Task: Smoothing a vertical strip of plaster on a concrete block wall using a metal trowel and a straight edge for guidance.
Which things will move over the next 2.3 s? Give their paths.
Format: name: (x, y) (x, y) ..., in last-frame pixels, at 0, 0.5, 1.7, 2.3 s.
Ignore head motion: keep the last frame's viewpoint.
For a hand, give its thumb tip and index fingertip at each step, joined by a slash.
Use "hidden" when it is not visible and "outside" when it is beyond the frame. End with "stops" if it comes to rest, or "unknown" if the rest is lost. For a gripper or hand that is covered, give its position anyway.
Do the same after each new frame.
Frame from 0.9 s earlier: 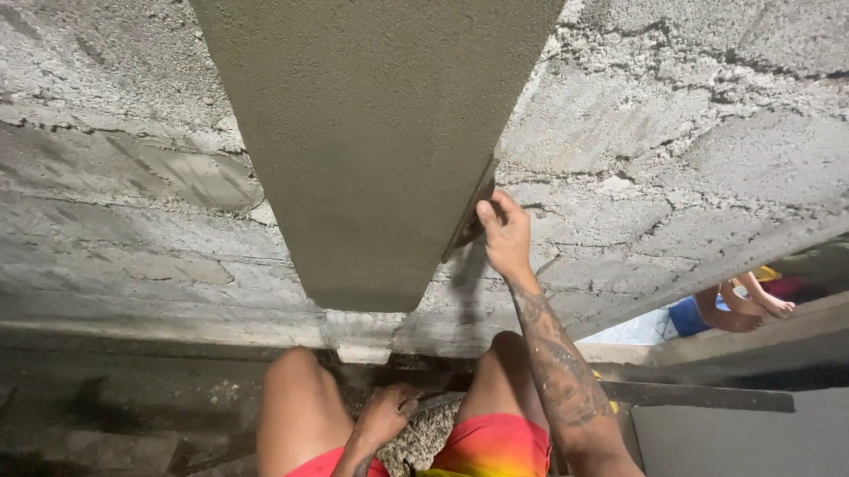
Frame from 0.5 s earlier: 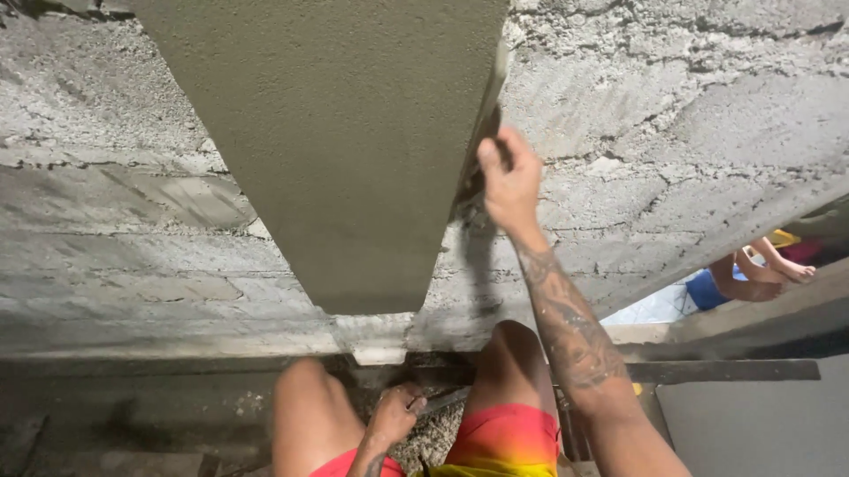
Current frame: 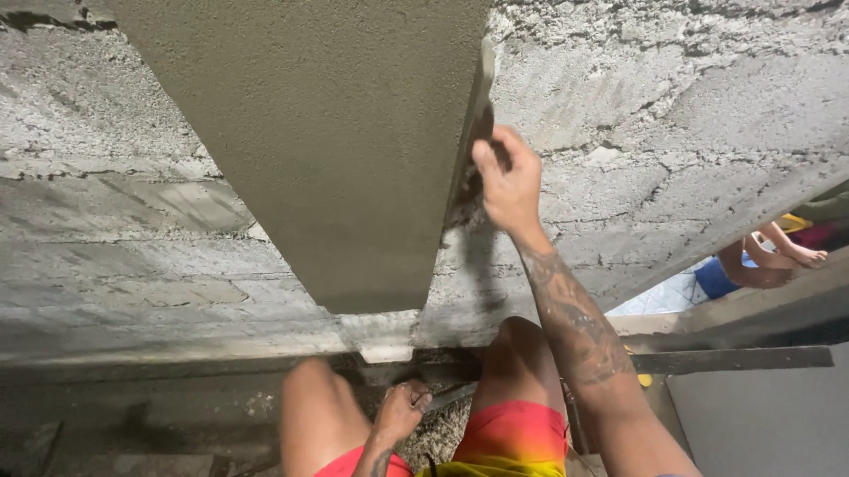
narrow rectangular plastering float: (472, 140) (466, 153) (443, 335) (351, 251)
left hand: (427, 396)/(428, 394) (425, 395)/(427, 399) (447, 386)/(440, 361) (381, 304)/(375, 287)
right hand: (476, 146)/(467, 141) (473, 134)/(463, 132) (450, 338)/(454, 337) (595, 83)/(602, 55)

